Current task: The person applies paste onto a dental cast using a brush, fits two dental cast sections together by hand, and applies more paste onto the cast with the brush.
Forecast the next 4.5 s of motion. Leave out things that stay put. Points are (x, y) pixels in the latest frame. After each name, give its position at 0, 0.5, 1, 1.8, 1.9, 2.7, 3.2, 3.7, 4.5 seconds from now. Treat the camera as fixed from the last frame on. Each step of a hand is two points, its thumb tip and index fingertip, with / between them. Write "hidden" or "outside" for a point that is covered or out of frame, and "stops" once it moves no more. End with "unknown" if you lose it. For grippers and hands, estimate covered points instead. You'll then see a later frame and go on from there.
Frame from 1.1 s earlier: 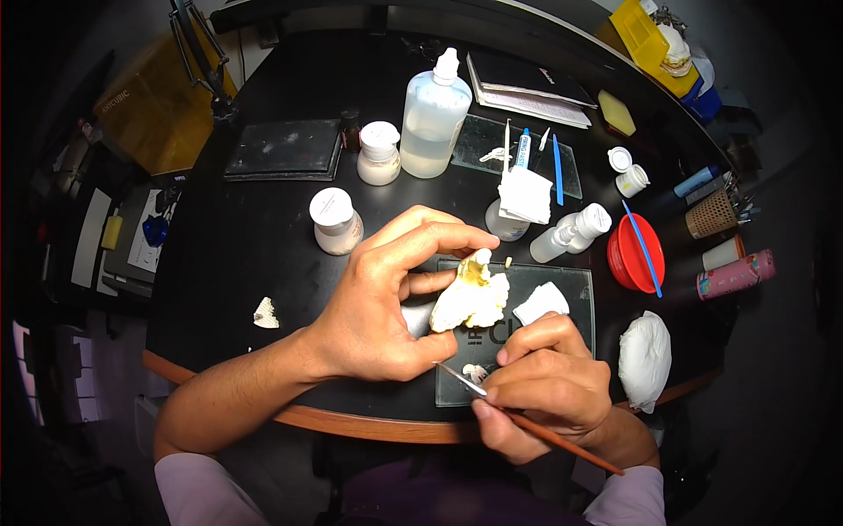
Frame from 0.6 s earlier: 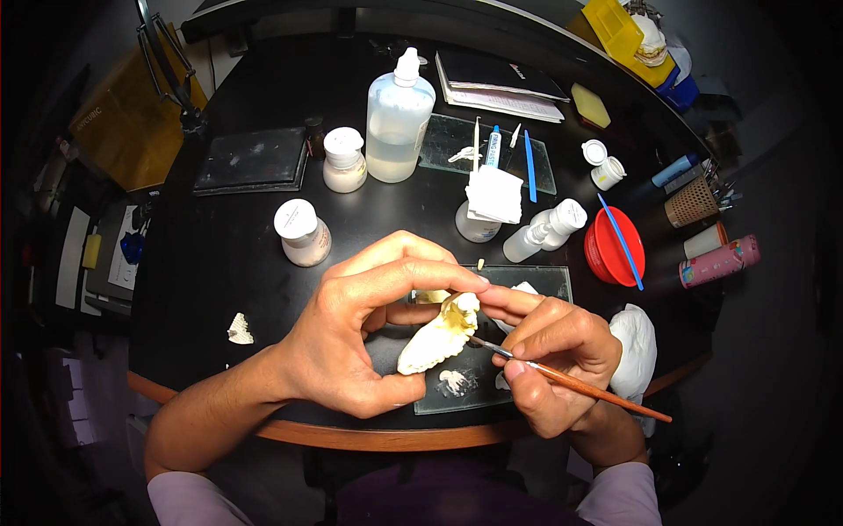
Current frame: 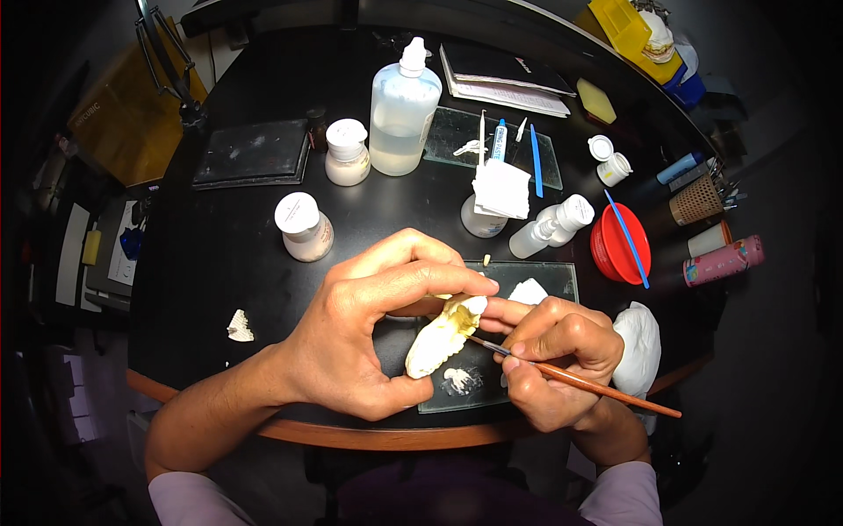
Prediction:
brush with orange wooden handle: (573, 379) (571, 378) (571, 381) (573, 383) (571, 383) (564, 386) (566, 389) (561, 396) (555, 405)
right hand: (504, 355)/(524, 360) (499, 355)/(519, 361) (500, 357)/(516, 360) (502, 359)/(517, 361) (501, 360)/(516, 361) (499, 358)/(513, 364) (501, 361)/(514, 365) (498, 369)/(510, 370) (491, 371)/(505, 376)

